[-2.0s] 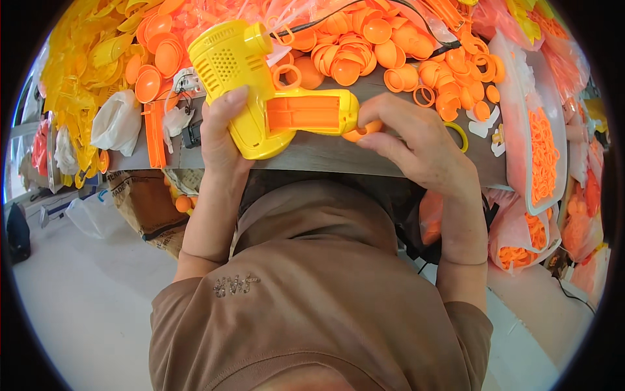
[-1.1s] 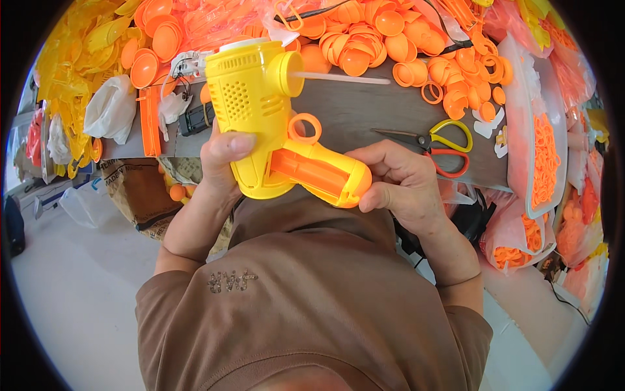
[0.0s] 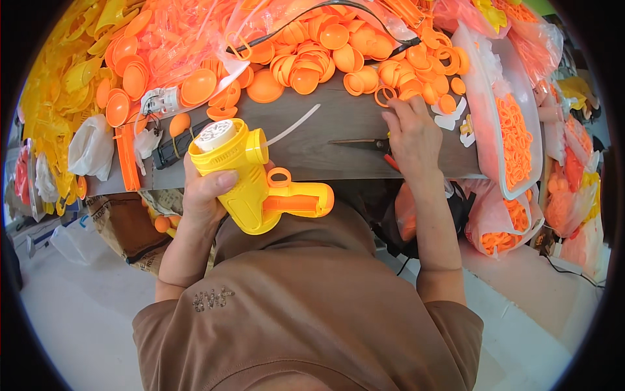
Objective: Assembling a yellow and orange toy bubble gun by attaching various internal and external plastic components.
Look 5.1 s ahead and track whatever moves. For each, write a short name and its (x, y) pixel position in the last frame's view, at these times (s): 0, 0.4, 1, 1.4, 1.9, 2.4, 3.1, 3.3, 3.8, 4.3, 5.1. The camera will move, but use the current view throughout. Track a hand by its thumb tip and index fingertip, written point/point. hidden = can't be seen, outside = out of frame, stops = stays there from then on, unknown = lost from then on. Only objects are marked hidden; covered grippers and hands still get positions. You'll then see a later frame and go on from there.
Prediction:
yellow toy bubble gun body: (239, 179) (244, 176) (260, 182) (269, 183) (270, 191) (279, 227) (256, 185) (255, 184) (284, 182) (307, 183) (305, 195)
small orange handle end cap: (329, 199) (331, 195) (331, 207) hidden hidden hidden (335, 222) (337, 218) (349, 226) hidden hidden
small orange collar ring: (386, 96) (374, 105) (342, 146) (309, 160) (310, 171) (321, 230) (291, 164) (292, 164) (325, 166) (351, 173) hidden
wide orange nozzle ring: hidden hidden hidden hidden hidden hidden hidden hidden hidden (323, 128) (313, 154)
left hand: (229, 176)/(244, 131) (237, 169)/(252, 129) (272, 183)/(267, 136) (283, 185)/(274, 139) (292, 211)/(274, 142) (295, 268)/(289, 188) (256, 196)/(267, 143) (256, 198)/(267, 143) (290, 192)/(296, 143) (331, 199)/(322, 106) (327, 211)/(332, 143)
right hand: (386, 113)/(390, 105) (379, 115)/(382, 109) (342, 167)/(341, 102) (305, 188)/(292, 115) (305, 194)/(309, 138) (311, 255)/(330, 231) (324, 153)/(331, 134) (455, 54)/(454, 46) (460, 43)/(460, 38) (349, 152)/(331, 120) (332, 173)/(294, 133)

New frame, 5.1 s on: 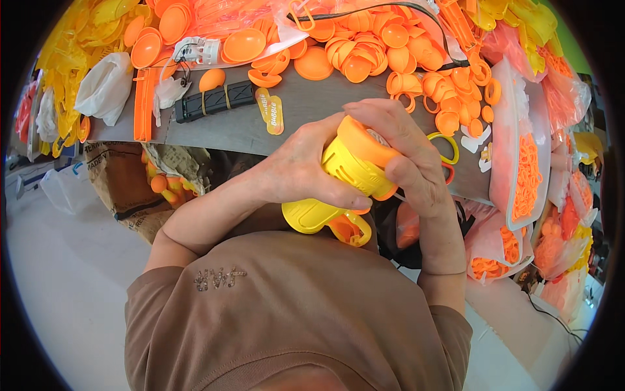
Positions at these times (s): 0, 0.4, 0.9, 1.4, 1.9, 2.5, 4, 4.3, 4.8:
yellow toy bubble gun body: (342, 181) (335, 188) (318, 201) (313, 200) (330, 191) (346, 195) (357, 123) (328, 146) (317, 229)
small orange collar ring: hidden hidden (363, 194) (366, 195) (370, 196) hidden (377, 166) (355, 190) (354, 196)
wide orange nozzle ring: (371, 142) (357, 153) (335, 165) (327, 168) (347, 162) (365, 165) hidden (402, 147) (393, 252)
orange dome cap: hidden hidden hidden hidden hidden hidden (270, 103) (265, 140) (259, 226)
left hand: (365, 202)/(375, 136) (346, 204)/(362, 145) (332, 221)/(341, 136) (325, 216)/(332, 149) (346, 215)/(353, 151) (354, 234)/(362, 169) (237, 65)/(254, 75) (246, 99)/(270, 94) (293, 151)/(336, 175)
right hand: (394, 165)/(349, 116) (374, 171)/(335, 135) (341, 212)/(353, 156) (330, 197)/(344, 173) (368, 205)/(369, 137) (348, 180)/(345, 151) (430, 135)/(407, 112) (411, 153)/(394, 123) (368, 262)/(386, 209)

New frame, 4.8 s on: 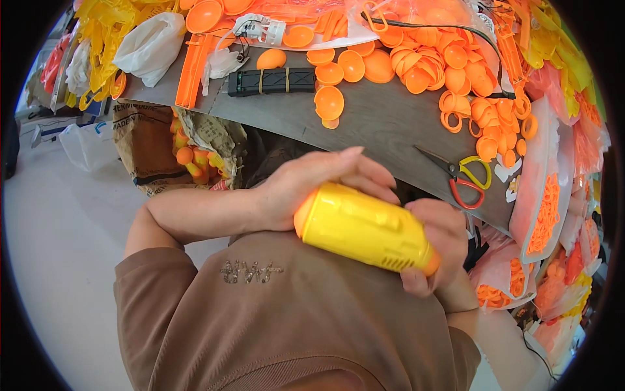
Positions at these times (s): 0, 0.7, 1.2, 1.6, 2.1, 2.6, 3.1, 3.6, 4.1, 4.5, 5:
yellow toy bubble gun body: (363, 229) (379, 172) (387, 161) (386, 159) (393, 156) (389, 164) (385, 172) (390, 175) (420, 154) (413, 134) (417, 125)
small orange collar ring: (405, 202) (402, 211) (408, 196) (408, 194) (410, 187) (410, 197) (407, 204) (407, 207) (440, 190) (430, 173) (435, 165)
wide orange nozzle ring: (432, 262) (450, 187) (447, 170) (447, 169) (444, 159) (444, 172) (442, 181) (440, 180) (476, 171) hidden hidden
orange dome cap: (304, 215) (316, 159) (335, 152) (336, 150) hidden hidden hidden hidden hidden hidden (380, 110)
small orange sight piece: hidden hidden hidden hidden (395, 142) (401, 135) (397, 146) (419, 138) (439, 132) (431, 116) (433, 112)
left hand: (357, 147)/(387, 179) (349, 86)/(385, 130) (337, 29)/(327, 25) (317, 23)/(310, 18) (379, 134)/(395, 125) (378, 138)/(399, 125) (374, 166)/(402, 139) (370, 192)/(397, 142) (401, 172)/(417, 118) (396, 151)/(408, 106) (363, 154)/(352, 142)
right hand: (404, 269)/(432, 221) (431, 207)/(445, 155) (430, 173)/(432, 141) (431, 170)/(433, 139) (421, 155)/(431, 132) (422, 166)/(435, 144) (418, 173)/(433, 151) (419, 171)/(428, 154) (464, 157)/(460, 149) (462, 143)/(465, 136) (391, 35)/(378, 16)

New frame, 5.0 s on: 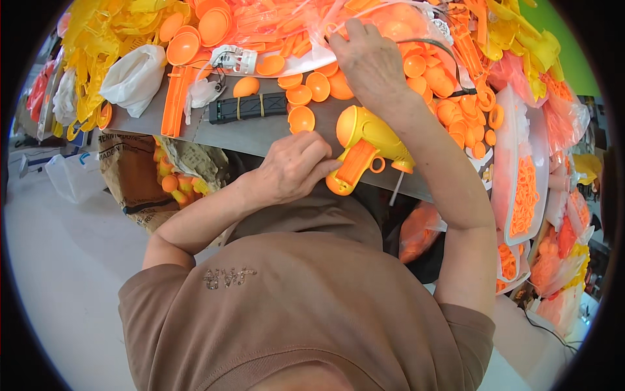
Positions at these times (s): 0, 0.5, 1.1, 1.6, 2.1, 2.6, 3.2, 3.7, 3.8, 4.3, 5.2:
yellow toy bubble gun body: (376, 137) (376, 137) (376, 137) (379, 132) (376, 131) (377, 134) (376, 133) (380, 136) (381, 137) (394, 136) (394, 136)
orange oval trim loop: (335, 34) (350, 81) (369, 159) (379, 131) (374, 133) (376, 136) (378, 136) (381, 139) stops
oval Bubble sticker: hidden hidden hidden hidden hidden hidden hidden hidden hidden (287, 152) (371, 159)
left hand: (336, 166)/(324, 157) (340, 132)/(331, 119) (364, 163)/(367, 167) (363, 129)/(365, 110) (366, 131)/(365, 113) (368, 136)/(366, 118) (358, 137)/(361, 118) (305, 133)/(299, 101) (304, 137)/(298, 103) (277, 168)/(288, 153) (354, 160)/(362, 143)
right hand: (352, 53)/(340, 36) (411, 134)/(411, 120) (384, 171)/(386, 152) (391, 147)/(394, 127) (393, 151)/(387, 127) (403, 159)/(390, 129) (393, 154)/(388, 127) (389, 166)/(394, 136) (387, 172)/(391, 142) (369, 188)/(371, 163) (377, 152)/(371, 151)

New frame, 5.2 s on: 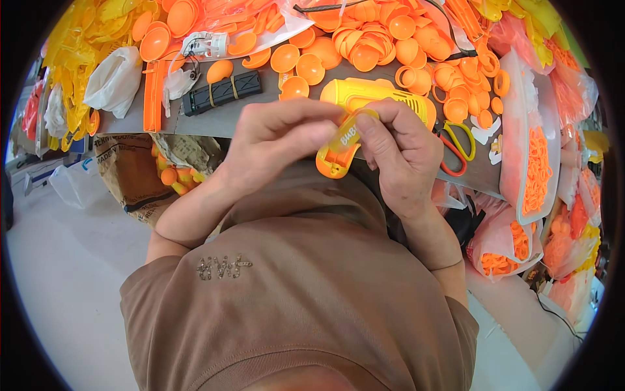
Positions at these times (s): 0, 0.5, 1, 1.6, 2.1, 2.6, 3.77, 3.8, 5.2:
orange dome cap: (327, 94) hidden hidden hidden hidden hidden hidden hidden (320, 106)
orange oval trim loop: (365, 102) (365, 102) (365, 102) (365, 102) (371, 108) (366, 108) (363, 110) stops
oval Bubble sticker: (352, 130) (355, 112) (362, 112) (423, 108) (376, 109) (367, 108) (366, 112) stops
oval Bubble sticker: hidden hidden (341, 88) (333, 95) (347, 154) (346, 151) (344, 148) stops
left hand: (329, 133)/(341, 113) (359, 126)/(346, 135) (347, 100)/(346, 112) (328, 103)/(327, 114) (330, 158)/(321, 145) (330, 153)/(316, 143) (332, 149)/(329, 139) (332, 149)/(330, 139) (330, 149)/(320, 147)
right hand: (357, 122)/(351, 122) (383, 113)/(371, 109) (380, 122)/(380, 117) (429, 129)/(438, 116) (395, 120)/(401, 93) (382, 120)/(390, 87) (382, 122)/(385, 104) (382, 122)/(385, 104) (407, 134)/(426, 105)

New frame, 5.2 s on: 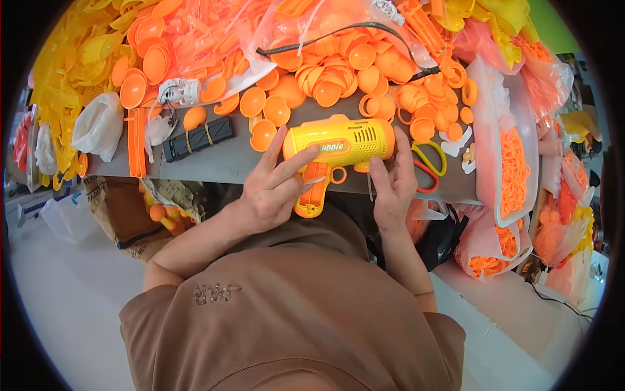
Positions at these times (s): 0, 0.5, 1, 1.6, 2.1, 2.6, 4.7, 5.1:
yellow toy bubble gun body: (339, 143) (328, 144) (310, 140) (337, 136) stops
small orange collar ring: (363, 168) (337, 168) (300, 169) hidden hidden hidden hidden hidden
wide orange nozzle ring: (389, 139) (331, 136) (277, 140) hidden hidden hidden hidden hidden
orange dome cap: (289, 145) hidden hidden (382, 136) hidden hidden hidden hidden
small orange sight piece: (339, 118) hidden hidden (327, 111) stops
oval Bubble sticker: (313, 181) hidden hidden (337, 166) (328, 162) (338, 171) (354, 137) (354, 136)
left hand: (303, 184)/(292, 183) (295, 184)/(289, 181) (270, 180)/(264, 175) (324, 170)/(316, 162) (322, 170)/(312, 159) (324, 174)/(318, 163) (316, 169)/(337, 141) (316, 165)/(340, 141)
right hand: (374, 162)/(391, 130) (309, 170)/(311, 140) (319, 130)/(320, 100) (432, 41)/(437, 40) (370, 131)/(369, 130) (365, 133)/(365, 128) (366, 145)/(374, 114) (368, 147)/(376, 120)

